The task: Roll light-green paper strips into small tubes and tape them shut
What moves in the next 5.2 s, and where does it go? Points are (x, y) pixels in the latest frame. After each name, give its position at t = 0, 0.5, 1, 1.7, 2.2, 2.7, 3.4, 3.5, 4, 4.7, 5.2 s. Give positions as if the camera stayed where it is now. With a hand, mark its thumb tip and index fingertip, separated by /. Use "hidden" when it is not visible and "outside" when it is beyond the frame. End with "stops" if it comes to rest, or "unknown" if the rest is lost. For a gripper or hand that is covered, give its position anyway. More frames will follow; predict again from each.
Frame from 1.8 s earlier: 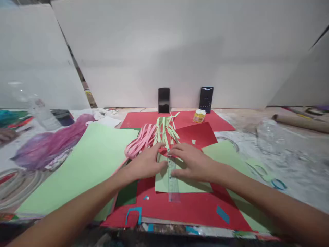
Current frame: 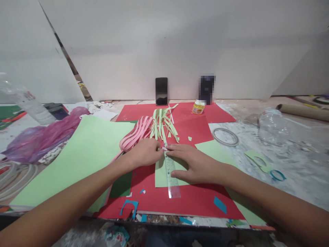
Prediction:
light-green paper strip: (161, 172) (162, 172) (162, 169) (165, 167) (173, 156) (169, 145) (172, 136) (170, 138) (175, 139) (172, 151) (175, 147)
left hand: (162, 150)/(156, 156) (163, 151)/(159, 158) (166, 162)/(155, 166) (170, 174)/(155, 180) (177, 167)/(164, 180) (172, 154)/(161, 165) (175, 137)/(176, 134) (176, 140)/(176, 134) (169, 134)/(174, 129) (175, 146)/(179, 152) (173, 148)/(180, 145)
right hand: (172, 175)/(164, 154) (172, 176)/(163, 156) (173, 175)/(167, 156) (172, 175)/(166, 147) (174, 174)/(163, 149) (169, 146)/(171, 150) (179, 132)/(180, 132) (179, 134)/(176, 132) (184, 137)/(177, 133) (180, 147)/(172, 146) (177, 146)/(175, 146)

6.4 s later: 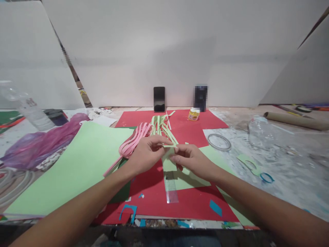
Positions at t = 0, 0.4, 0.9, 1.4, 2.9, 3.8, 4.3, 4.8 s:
light-green paper strip: (170, 156) (168, 158) (170, 157) (172, 158) (172, 154) (173, 148) stops
left hand: (168, 148)/(173, 147) (162, 151)/(174, 149) (171, 154)/(179, 144) (172, 148)/(174, 145) (174, 149)/(175, 145) stops
right hand: (169, 157)/(175, 164) (170, 159)/(170, 147) (172, 150)/(173, 149) (173, 150)/(171, 145) (175, 150)/(176, 146) stops

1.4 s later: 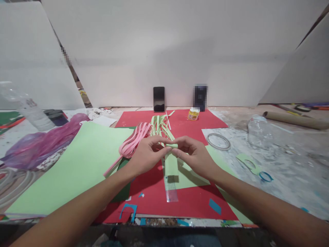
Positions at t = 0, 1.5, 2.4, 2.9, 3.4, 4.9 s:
light-green paper strip: (172, 158) (172, 153) (173, 147) (174, 147) (174, 147) (172, 153)
left hand: (171, 147)/(174, 145) (174, 148)/(175, 145) (175, 148)/(175, 144) (175, 148)/(176, 145) (175, 147)/(175, 145) (174, 160)/(174, 162)

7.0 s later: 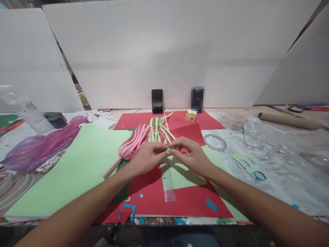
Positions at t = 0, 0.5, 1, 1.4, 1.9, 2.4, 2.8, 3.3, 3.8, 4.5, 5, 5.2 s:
light-green paper strip: (169, 150) (169, 152) (178, 164) (179, 170) (178, 172) (178, 172) (179, 172) (178, 169) stops
left hand: (171, 153)/(174, 153) (170, 154)/(173, 155) (175, 165)/(178, 166) (176, 170)/(180, 171) (176, 171)/(179, 172) (176, 171)/(179, 172) (176, 170)/(179, 172) (179, 169)/(179, 168) stops
right hand: (172, 150)/(169, 148) (170, 153)/(170, 152) (201, 111)/(202, 109) (196, 112)/(198, 110) (195, 112)/(199, 107) unknown

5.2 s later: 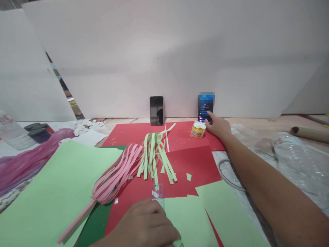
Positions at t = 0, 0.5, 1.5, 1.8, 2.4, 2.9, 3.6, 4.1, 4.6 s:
light-green paper strip: (178, 243) (177, 243) (178, 244) outside (171, 214) (168, 205) (166, 201) (168, 210) (174, 221)
left hand: (180, 246)/(181, 239) (179, 246)/(181, 239) (180, 246)/(181, 240) (177, 246)/(180, 243) (169, 222)/(171, 214) (167, 213)/(170, 208) (166, 211)/(166, 209) (170, 220)/(169, 215) (169, 216)/(171, 217)
right hand: (205, 121)/(208, 113) (206, 121)/(210, 111) (208, 120)/(212, 114) (213, 118)/(216, 113) (235, 177)/(229, 175) (213, 196)/(208, 190) (218, 168)/(214, 167) (228, 158)/(225, 156) (198, 107)/(215, 103)

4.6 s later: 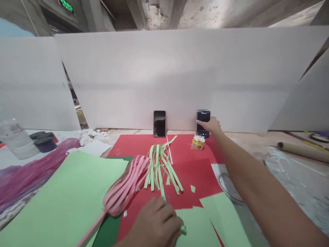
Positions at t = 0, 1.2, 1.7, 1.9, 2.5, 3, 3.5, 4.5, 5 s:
light-green paper strip: (183, 229) (181, 225) (181, 224) (184, 227) (197, 231) (204, 232) stops
thin white tape roll: (231, 188) (231, 188) (231, 188) (231, 188) (240, 156) (202, 198) (199, 214) outside outside
left hand: (180, 224)/(181, 225) (180, 219)/(178, 220) (178, 225)/(182, 225) (182, 225)/(184, 225) (191, 227)/(195, 209) (184, 199)/(178, 195) (185, 207)/(183, 200) (182, 211)/(179, 220) (186, 217)/(185, 211)
right hand: (198, 121)/(212, 119) (197, 123)/(209, 120) (202, 122)/(218, 119) (218, 150)/(219, 145) (242, 148)/(238, 144) (211, 179)/(210, 176) (200, 189)/(200, 185) (193, 225)/(196, 222) (190, 222)/(192, 225)

